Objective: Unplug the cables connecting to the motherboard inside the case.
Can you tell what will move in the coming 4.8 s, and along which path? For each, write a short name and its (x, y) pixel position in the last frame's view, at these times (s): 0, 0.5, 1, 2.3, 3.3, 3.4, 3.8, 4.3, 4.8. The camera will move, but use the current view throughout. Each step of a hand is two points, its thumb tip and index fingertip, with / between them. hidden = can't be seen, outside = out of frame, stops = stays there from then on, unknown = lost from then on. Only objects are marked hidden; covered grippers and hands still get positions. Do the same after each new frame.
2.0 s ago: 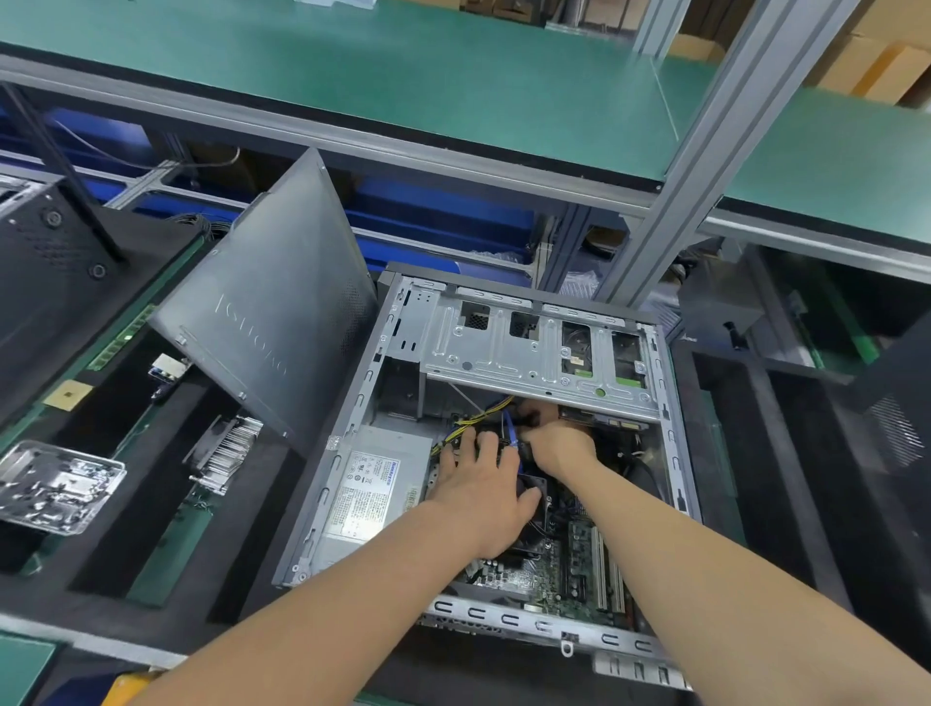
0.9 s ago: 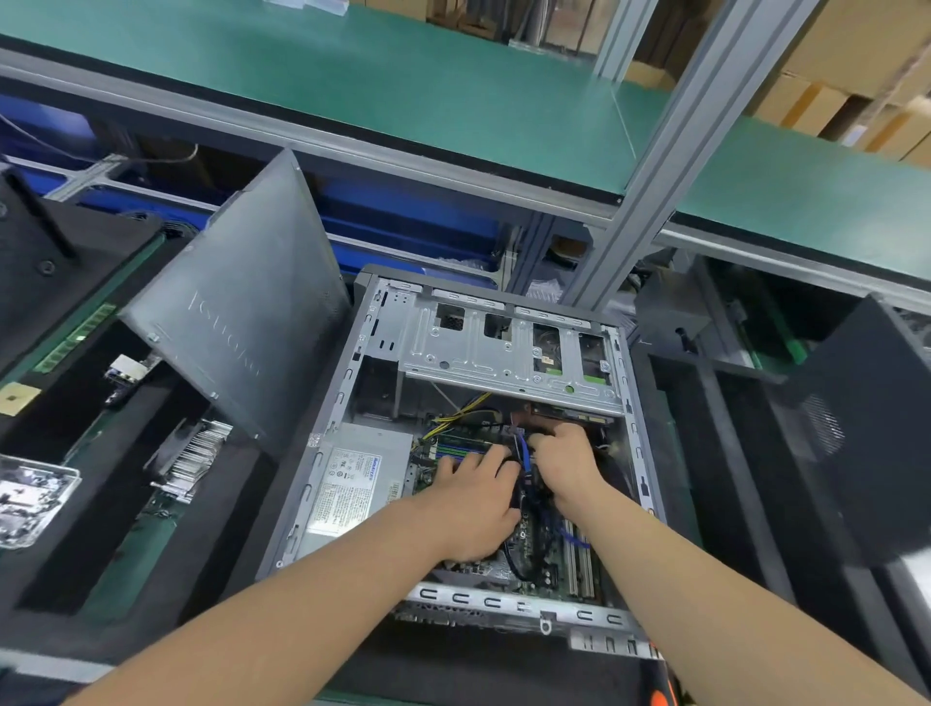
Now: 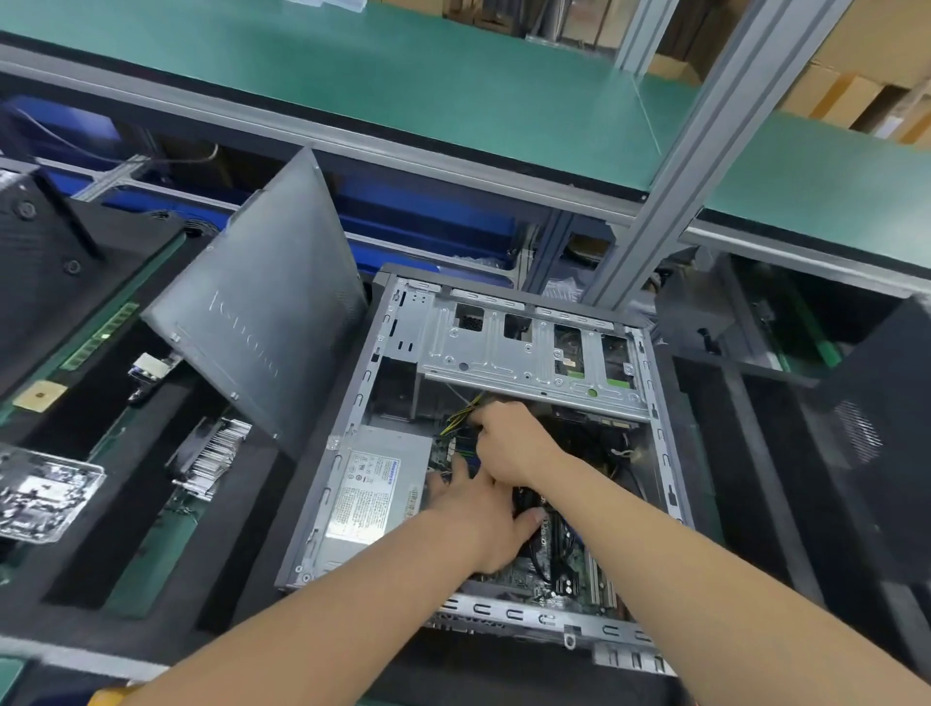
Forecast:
yellow and black power cable bundle: (460, 418) (442, 423) (436, 422) hidden hidden hidden hidden (452, 444) (452, 453)
left hand: (537, 507)/(498, 470) (531, 495)/(483, 451) (527, 491)/(479, 471) (455, 441)/(476, 437) (449, 406)/(478, 416) (447, 415)/(477, 427) (430, 435)/(470, 426) (450, 429)/(465, 430) (447, 429)/(461, 443)
right hand: (494, 434)/(476, 430) (453, 421)/(468, 429) (457, 425)/(458, 433) (492, 425)/(493, 438) (428, 475)/(446, 462) (431, 478)/(447, 469) (433, 463)/(448, 476) (459, 430)/(474, 457) (494, 579)/(486, 457)

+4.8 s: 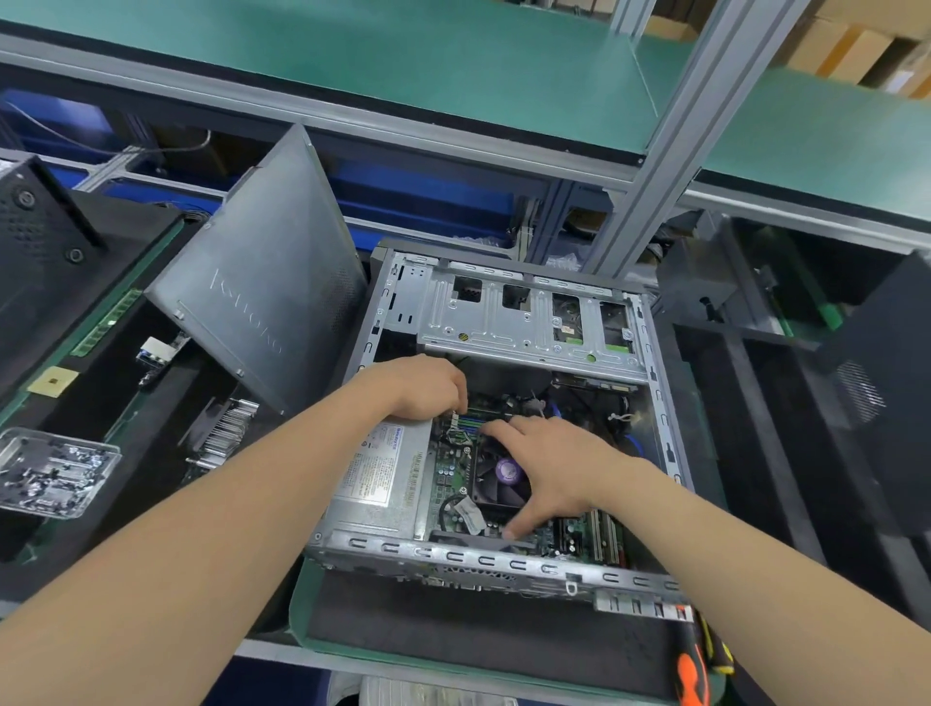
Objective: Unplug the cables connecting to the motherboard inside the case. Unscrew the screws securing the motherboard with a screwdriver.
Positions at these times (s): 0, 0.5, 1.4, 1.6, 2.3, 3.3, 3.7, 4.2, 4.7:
orange and black screwdriver: (685, 632) (685, 632) (685, 632) (685, 632) (697, 639) (797, 432) (716, 216) (572, 102) (538, 132)
yellow and black power cable bundle: (457, 421) (457, 418) (457, 388) stops
left hand: (451, 398)/(466, 411) (440, 405)/(461, 407) (610, 412)/(627, 404) (715, 471)/(724, 471) (673, 681)/(700, 664) (568, 356)/(626, 290) (498, 296)/(511, 308) (474, 287)/(490, 299) (475, 303)/(486, 310)
right hand: (501, 538)/(490, 425) (519, 464)/(534, 427) (619, 415)/(602, 417) (740, 470)/(732, 471) (662, 659)/(706, 649) (844, 459)/(832, 440) (789, 152)/(765, 204) outside/(614, 63) (537, 39)/(573, 96)

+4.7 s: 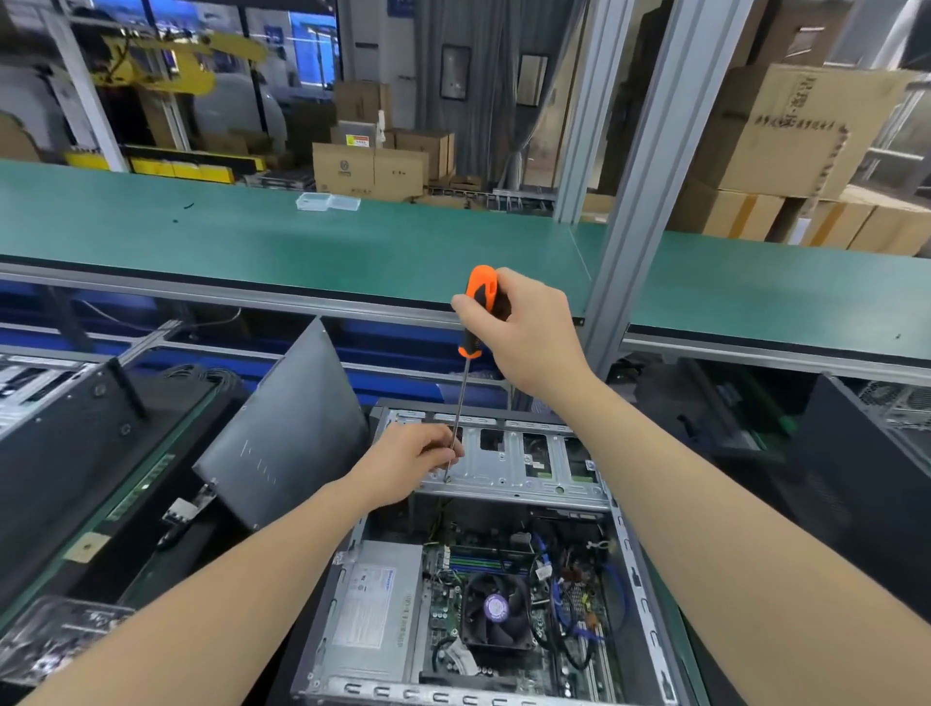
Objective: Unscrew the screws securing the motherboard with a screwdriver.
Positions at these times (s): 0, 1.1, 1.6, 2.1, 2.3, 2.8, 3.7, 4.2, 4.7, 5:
orange and black screwdriver: (471, 344) (457, 400) (451, 410) (453, 408) (453, 410) (452, 412) (310, 397) (212, 385) (138, 376) (146, 364)
yellow and black power cable bundle: (439, 524) (434, 547) (439, 551) (439, 554) (440, 554) (442, 541) (201, 493) stops
left hand: (449, 451)/(459, 456) (419, 556)/(421, 536) (421, 567)/(430, 533) (418, 565)/(432, 533) (417, 564)/(433, 534) (427, 525)/(429, 530) (332, 404)/(341, 416) (240, 392)/(253, 392) (156, 376)/(160, 384) (162, 366)/(176, 364)
right hand: (462, 297)/(490, 323) (443, 368)/(468, 378) (436, 373)/(458, 380) (442, 368)/(464, 378) (440, 369)/(462, 379) (443, 386)/(454, 390) (277, 342)/(308, 353) (186, 338)/(204, 345) (112, 332)/(126, 336) (129, 331)/(140, 339)

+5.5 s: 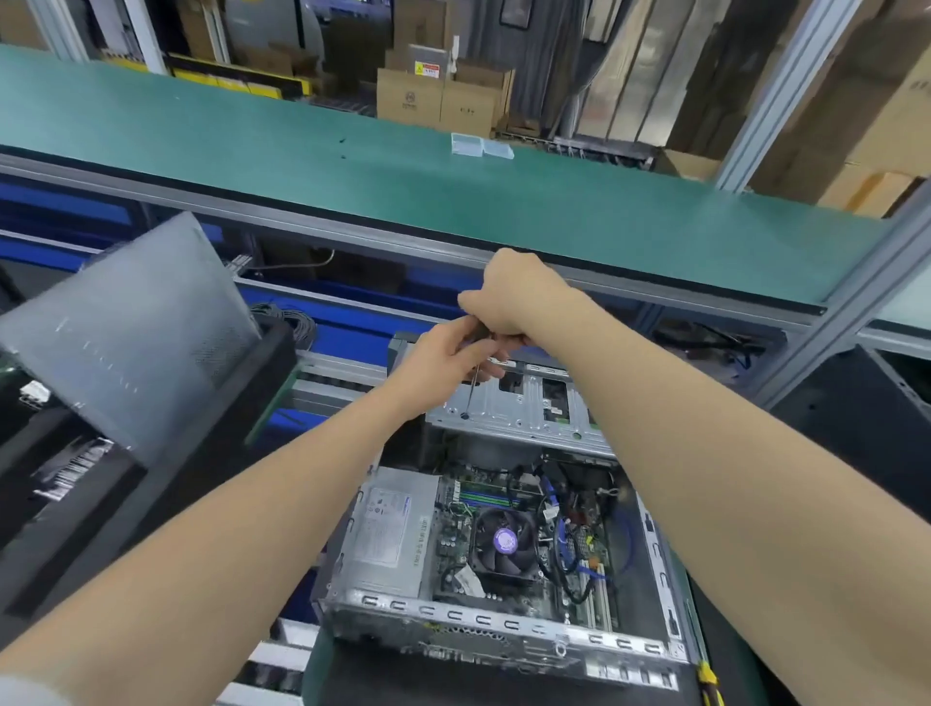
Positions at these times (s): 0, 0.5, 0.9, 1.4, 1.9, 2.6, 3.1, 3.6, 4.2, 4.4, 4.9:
left hand: (495, 341)/(502, 339) (489, 352)/(500, 349) (481, 353)/(495, 350) (488, 353)/(505, 348) (487, 356)/(498, 357) (488, 354)/(500, 364) (487, 346)/(504, 350) (490, 357)/(498, 366) (487, 351)/(503, 356) (486, 354)/(499, 365) (489, 349)/(500, 354)
right hand: (469, 292)/(499, 301) (507, 333)/(483, 335) (448, 280)/(502, 312) (507, 324)/(490, 335) (451, 291)/(487, 313) (427, 308)/(477, 308) (478, 339)/(480, 330) (428, 287)/(489, 303) (500, 320)/(483, 340) (469, 339)/(466, 333) (470, 332)/(484, 327)

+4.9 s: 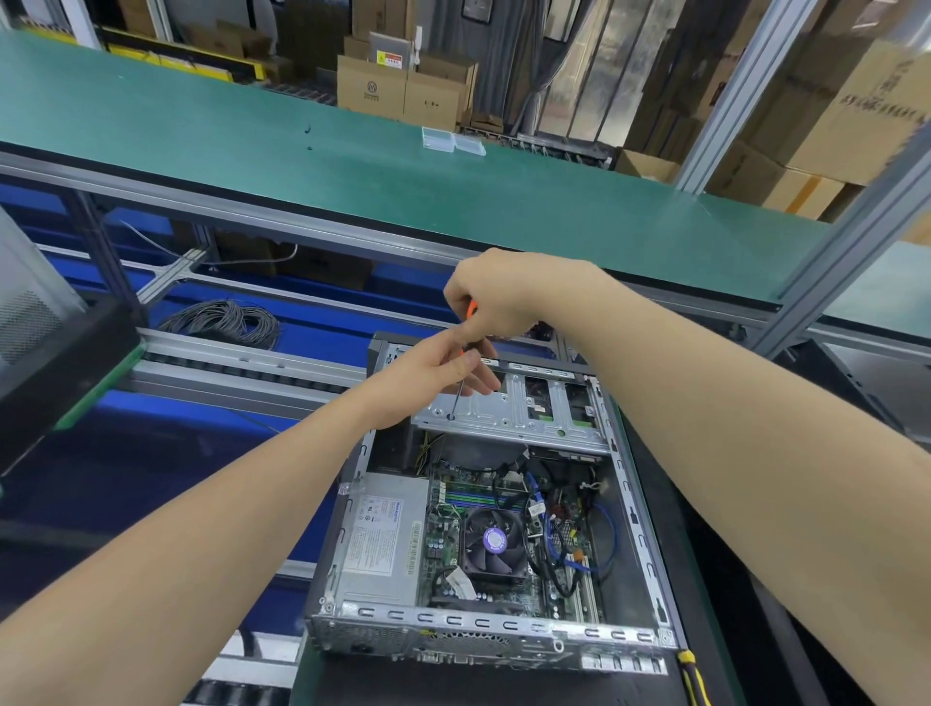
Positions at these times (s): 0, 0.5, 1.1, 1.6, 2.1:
orange and black screwdriver: (468, 335) (471, 344) (467, 333) (471, 336) (484, 305)
yellow and black power cable bundle: (423, 456) (423, 456) (430, 463) (433, 464) (438, 472)
left hand: (479, 351)/(489, 356) (481, 357)/(487, 367) (408, 445)/(427, 461) (413, 470)/(406, 465) (432, 461)/(418, 457)
right hand: (461, 335)/(475, 329) (431, 321)/(460, 313) (453, 337)/(469, 343) (458, 332)/(469, 346) (474, 300)/(480, 322)

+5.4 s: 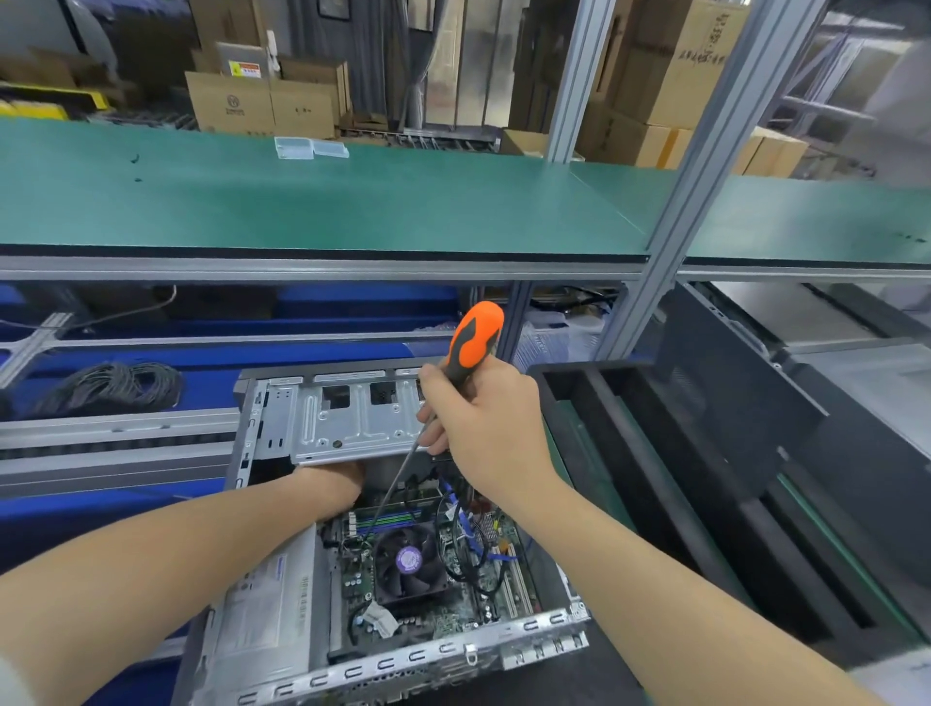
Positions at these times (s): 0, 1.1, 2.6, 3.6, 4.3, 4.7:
orange and black screwdriver: (449, 386) (381, 446) (400, 402) (376, 420) stops
yellow and black power cable bundle: hidden (336, 512) (330, 492) (347, 508) stops
left hand: (349, 485)/(348, 486) (350, 487)/(368, 485) (314, 555)/(296, 550) (320, 531)/(327, 531) (317, 528)/(343, 533) (323, 528)/(344, 533)
right hand: (434, 372)/(434, 400) (361, 428)/(377, 456) (386, 389)/(387, 413) (355, 406)/(366, 432) stops

